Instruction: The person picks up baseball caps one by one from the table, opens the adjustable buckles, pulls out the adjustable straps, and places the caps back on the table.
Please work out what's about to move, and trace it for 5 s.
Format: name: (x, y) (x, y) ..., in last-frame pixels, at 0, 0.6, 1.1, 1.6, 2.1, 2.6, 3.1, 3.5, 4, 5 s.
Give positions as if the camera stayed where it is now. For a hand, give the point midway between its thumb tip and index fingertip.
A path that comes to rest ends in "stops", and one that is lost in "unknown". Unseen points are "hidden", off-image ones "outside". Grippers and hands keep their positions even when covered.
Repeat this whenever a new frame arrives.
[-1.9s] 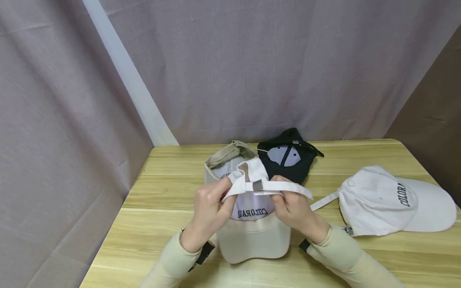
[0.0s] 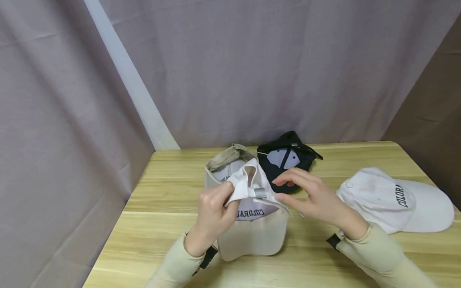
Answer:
white Colorado baseball cap: (252, 210) (252, 222) (254, 223) (256, 224) (257, 227) (252, 228) (253, 242) (252, 244) (250, 244) (252, 250)
left hand: (238, 196) (241, 199) (241, 198) (242, 198) (244, 201) (233, 200) (252, 202) (254, 203) (245, 201) (244, 206)
right hand: (283, 190) (258, 205) (260, 205) (263, 206) (264, 208) (273, 200) (264, 206) (264, 207) (267, 206) (271, 209)

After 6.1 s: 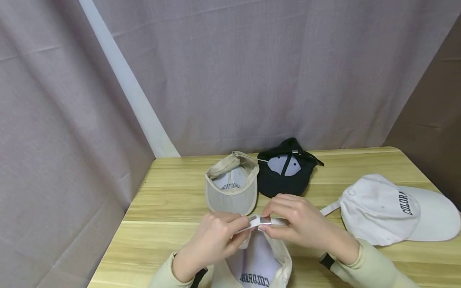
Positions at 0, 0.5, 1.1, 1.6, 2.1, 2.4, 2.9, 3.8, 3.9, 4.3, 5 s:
white Colorado baseball cap: (254, 264) (253, 263) (255, 263) (256, 264) (256, 262) (262, 256) (266, 255) (264, 257) (264, 258) (245, 251) (259, 253)
left hand: (255, 229) (247, 224) (251, 225) (256, 226) (240, 220) (214, 219) (233, 239) (244, 253) (243, 257) (224, 238) unknown
right hand: (269, 222) (270, 220) (270, 221) (268, 224) (275, 220) (288, 219) (292, 221) (287, 234) (285, 236) (285, 232) (291, 235)

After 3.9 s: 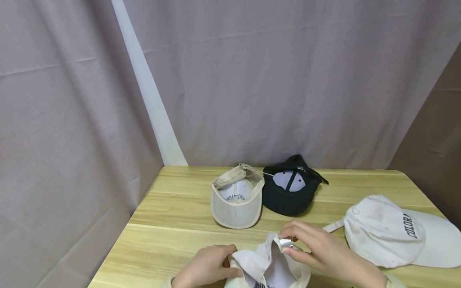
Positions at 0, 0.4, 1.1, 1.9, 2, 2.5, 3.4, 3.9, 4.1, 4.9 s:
white Colorado baseball cap: (267, 266) (250, 257) (263, 260) (249, 275) (245, 275) (209, 260) (153, 219) (159, 210) (168, 207) (170, 212)
beige baseball cap: (237, 196) (237, 196) (237, 196) (237, 196) (237, 196) (237, 196) (237, 196) (237, 196) (237, 196) (226, 185)
left hand: (245, 266) (228, 244) unknown
right hand: (289, 244) (289, 241) (295, 246) (289, 267) (285, 267) (282, 267) (289, 266) stops

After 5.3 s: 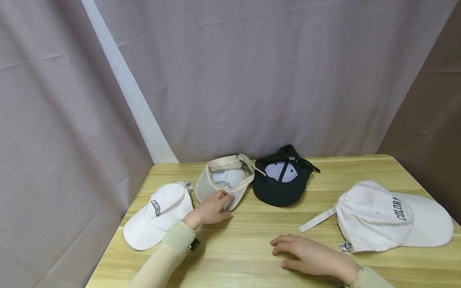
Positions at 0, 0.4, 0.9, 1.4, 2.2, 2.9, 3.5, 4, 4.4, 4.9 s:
beige baseball cap: (225, 182) (230, 192) (241, 220) (242, 231) (243, 233) (242, 234) (240, 235) (238, 202) (241, 204) (248, 217)
left hand: (241, 205) (251, 219) (269, 264) (269, 279) (236, 212) (246, 208) (240, 204) (227, 176) (233, 181) (243, 199)

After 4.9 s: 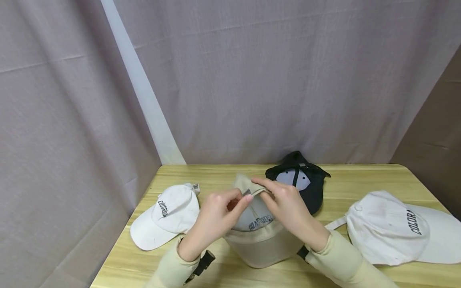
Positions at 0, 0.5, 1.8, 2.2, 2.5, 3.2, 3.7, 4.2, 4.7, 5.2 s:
beige baseball cap: (258, 222) (255, 227) (252, 221) (253, 224) (252, 227) (256, 230) (259, 237) (258, 239) (250, 229) (253, 237)
left hand: (253, 203) (256, 208) (258, 215) (257, 219) (257, 222) (255, 227) (256, 231) (259, 233) (237, 218) (244, 219)
right hand: (265, 184) (258, 195) (262, 201) (261, 205) (262, 205) (266, 202) (267, 203) (268, 204) (263, 211) (260, 216)

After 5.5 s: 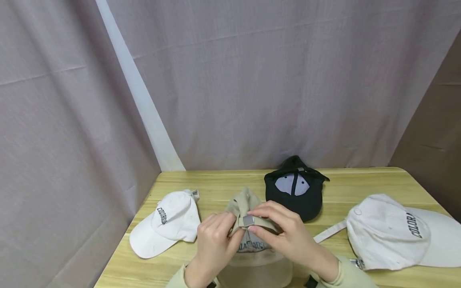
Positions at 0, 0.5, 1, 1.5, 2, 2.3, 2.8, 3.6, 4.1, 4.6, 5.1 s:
beige baseball cap: (252, 242) (256, 248) (255, 253) (256, 257) (253, 258) (252, 247) (250, 203) (255, 224) (255, 226) (254, 218) (248, 221)
left hand: (244, 226) (246, 228) (249, 228) (250, 228) (240, 227) (242, 213) (246, 202) (261, 249) (261, 253) (249, 243) (256, 245)
right hand: (257, 222) (256, 223) (251, 223) (253, 224) (260, 222) (260, 211) (264, 205) (271, 255) (272, 258) (278, 245) (269, 248)

